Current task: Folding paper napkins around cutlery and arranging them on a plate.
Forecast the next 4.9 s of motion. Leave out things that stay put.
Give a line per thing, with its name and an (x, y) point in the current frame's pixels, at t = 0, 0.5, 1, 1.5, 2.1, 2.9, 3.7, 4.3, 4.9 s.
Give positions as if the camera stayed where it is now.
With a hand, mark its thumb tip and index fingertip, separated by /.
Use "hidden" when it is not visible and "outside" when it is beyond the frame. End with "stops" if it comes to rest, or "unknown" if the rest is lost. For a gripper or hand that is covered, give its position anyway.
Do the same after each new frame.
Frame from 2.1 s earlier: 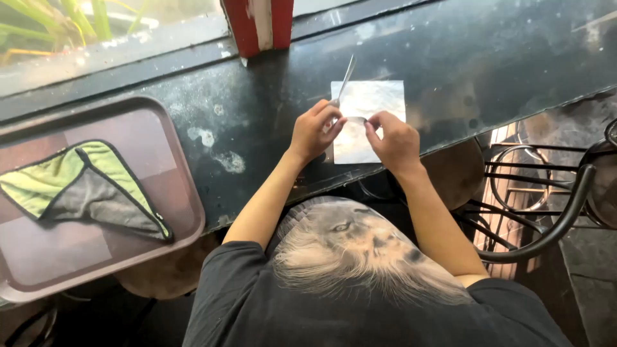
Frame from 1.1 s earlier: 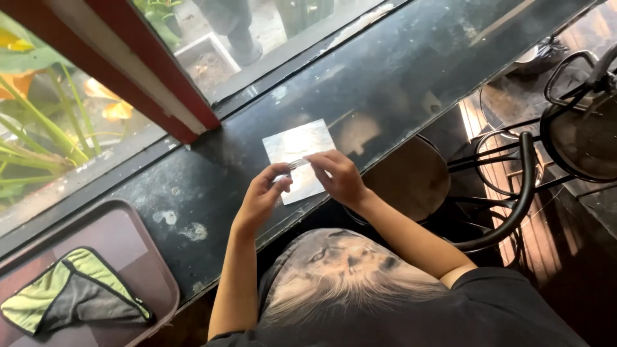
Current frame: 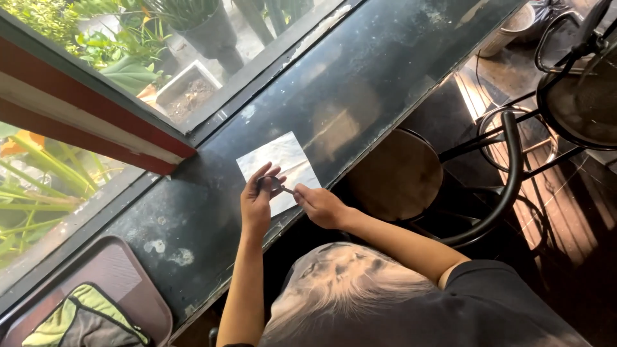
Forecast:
white paper napkin: (279, 171) (279, 171) (284, 176) (265, 179) (251, 183) (253, 183) (252, 181) (243, 183) (254, 191)
metal spoon: (284, 188) (327, 124) (313, 131) (315, 128) (309, 139) (305, 141) (302, 145) (253, 194) (258, 196)
left hand: (268, 179)/(270, 164) (256, 176)/(244, 157) (252, 169)/(245, 158) (230, 176)/(218, 169) (221, 186)/(209, 174) (217, 187)/(215, 176) (211, 184)/(200, 176) (199, 187)/(186, 184) (250, 226)/(239, 216)
right hand: (297, 195)/(300, 196) (334, 131)/(338, 132) (322, 138)/(327, 138) (324, 136)/(329, 136) (317, 144)/(319, 141) (314, 146)/(312, 141) (312, 147)/(313, 142) (262, 195)/(259, 190) (267, 198)/(261, 195)

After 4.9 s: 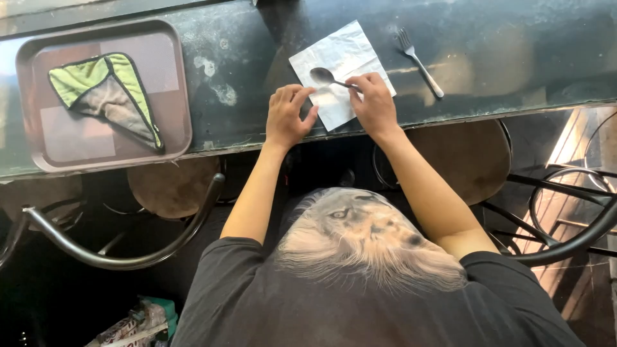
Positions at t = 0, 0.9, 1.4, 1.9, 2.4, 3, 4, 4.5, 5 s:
white paper napkin: (342, 74) (342, 77) (342, 77) (342, 77) (342, 77) (342, 77) (345, 72) (349, 67) (351, 64)
metal fork: (420, 65) (417, 64) (350, 82) (331, 83) (337, 83) (341, 78) (343, 78) hidden hidden
left hand: (315, 107)/(312, 89) (311, 99)/(307, 87) (303, 85)/(309, 59) (319, 87)/(312, 67) (319, 88)/(313, 70) (321, 90)/(319, 68) (334, 126)/(332, 123) (344, 78)/(339, 77) (342, 59)/(336, 59)
right hand: (350, 91)/(347, 84) (421, 69)/(429, 67) (352, 88)/(353, 79) (342, 88)/(339, 80) (348, 88)/(345, 83) (357, 86)/(354, 78) (358, 86)/(358, 83) (373, 78)/(370, 70) (366, 81)/(371, 66)

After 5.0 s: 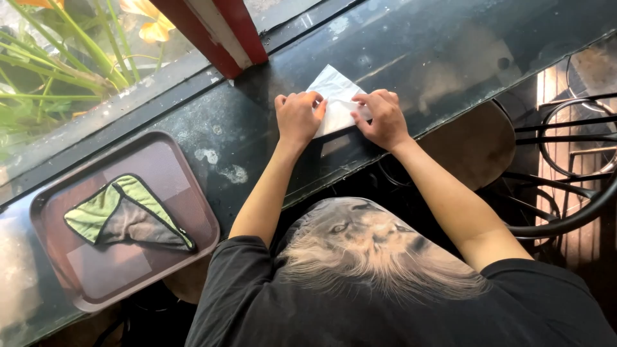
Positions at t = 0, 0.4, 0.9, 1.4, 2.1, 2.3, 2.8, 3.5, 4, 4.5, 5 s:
white paper napkin: (334, 103) (334, 102) (330, 103) (333, 101) (333, 100) (333, 100) (333, 103) (330, 108) (329, 107) (335, 123) (334, 129)
left hand: (324, 102)/(319, 104) (324, 104)/(311, 75) (292, 94)/(287, 81) (330, 132)/(326, 118) (328, 131)/(326, 119) (329, 132)/(324, 118) (329, 134)/(319, 119) (329, 134)/(320, 119) (329, 135)/(318, 119) (325, 136)/(315, 108) (278, 123)/(280, 113)
right hand: (354, 114)/(354, 100) (358, 110)/(356, 100) (361, 107)/(359, 97) (366, 102)/(362, 95) (365, 107)/(362, 110) (377, 96)/(373, 100) (324, 93)/(328, 53) (329, 99)/(333, 78) (332, 99)/(338, 91) (343, 134)/(340, 129) (349, 152)/(340, 149)

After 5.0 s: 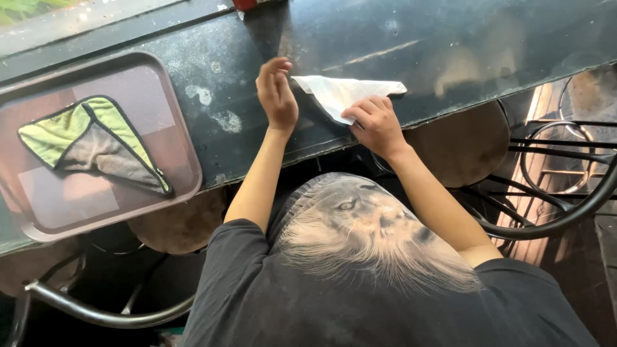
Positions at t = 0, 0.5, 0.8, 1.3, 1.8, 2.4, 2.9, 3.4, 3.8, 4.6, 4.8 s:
white paper napkin: (344, 94) (347, 100) (348, 100) (342, 101) (345, 93) (347, 64) (347, 78) (348, 76) (348, 78) stops
left hand: (287, 75)/(292, 63) (325, 83)/(331, 72) (329, 95)/(329, 90) (322, 88)/(317, 74) (323, 84)/(321, 72) (320, 85)/(323, 76) (323, 108)/(322, 92) (326, 93)/(319, 89) (319, 89)/(311, 92) (335, 100)/(336, 87) (327, 102)/(326, 84)
right hand: (355, 123)/(346, 117) (358, 108)/(358, 104) (375, 93)/(379, 83) (366, 92)/(363, 82) (366, 81)/(369, 81) (371, 78)/(369, 77) (374, 97)/(371, 89) (376, 88)/(377, 87) (374, 86)/(376, 81) (364, 116)/(375, 79) (384, 110)/(397, 77)

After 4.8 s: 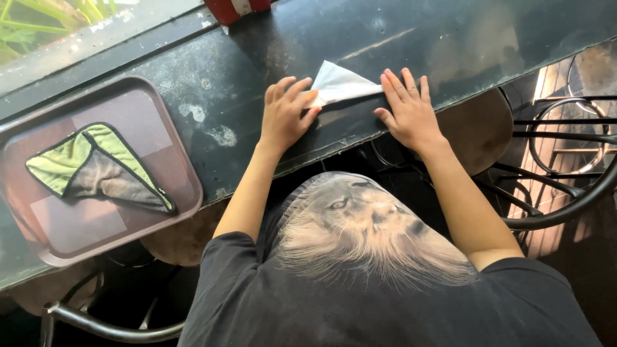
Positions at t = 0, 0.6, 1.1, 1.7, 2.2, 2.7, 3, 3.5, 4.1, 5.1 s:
white paper napkin: (339, 86) (336, 85) (335, 93) (334, 93) (333, 97) (334, 98) (341, 97) (343, 96) (341, 95) (341, 107)
left hand: (317, 109)/(314, 91) (327, 106)/(322, 97) (323, 116)/(322, 100) (319, 97)/(313, 85) (324, 114)/(321, 99) (321, 98)/(318, 92) (320, 103)/(322, 79) (315, 109)/(303, 81) (356, 94)/(366, 80) (370, 140)/(361, 103)
right hand: (376, 111)/(386, 77) (354, 100)/(349, 96) (352, 104)/(355, 99) (355, 93)/(357, 90) (351, 103)/(351, 98) (353, 95)/(354, 93) (374, 81)/(372, 64) (386, 109)/(396, 78) (375, 123)/(384, 87) (390, 151)/(394, 120)

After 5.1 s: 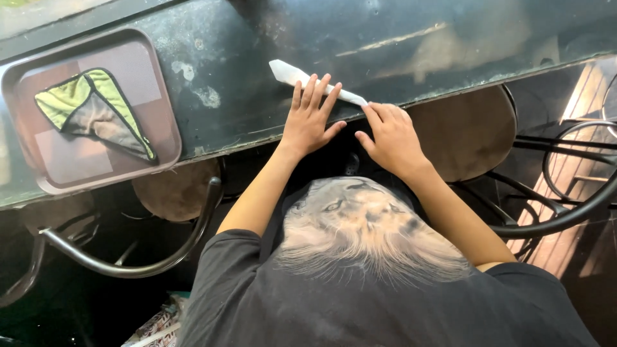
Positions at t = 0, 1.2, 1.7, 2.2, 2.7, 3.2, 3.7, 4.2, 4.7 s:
left hand: (345, 123)/(337, 83) (338, 125)/(341, 108) (339, 123)/(344, 105) (338, 119)/(344, 98) (313, 107)/(302, 83) (283, 91)/(274, 77) (283, 63)/(271, 55) (299, 73)/(295, 68) (282, 60)/(279, 55)
right hand: (359, 135)/(367, 105) (354, 136)/(349, 131) (358, 125)/(355, 118) (350, 117)/(351, 108) (353, 102)/(352, 93) (356, 103)/(361, 87) (351, 97)/(351, 84) (345, 100)/(344, 94) (345, 100)/(345, 94)

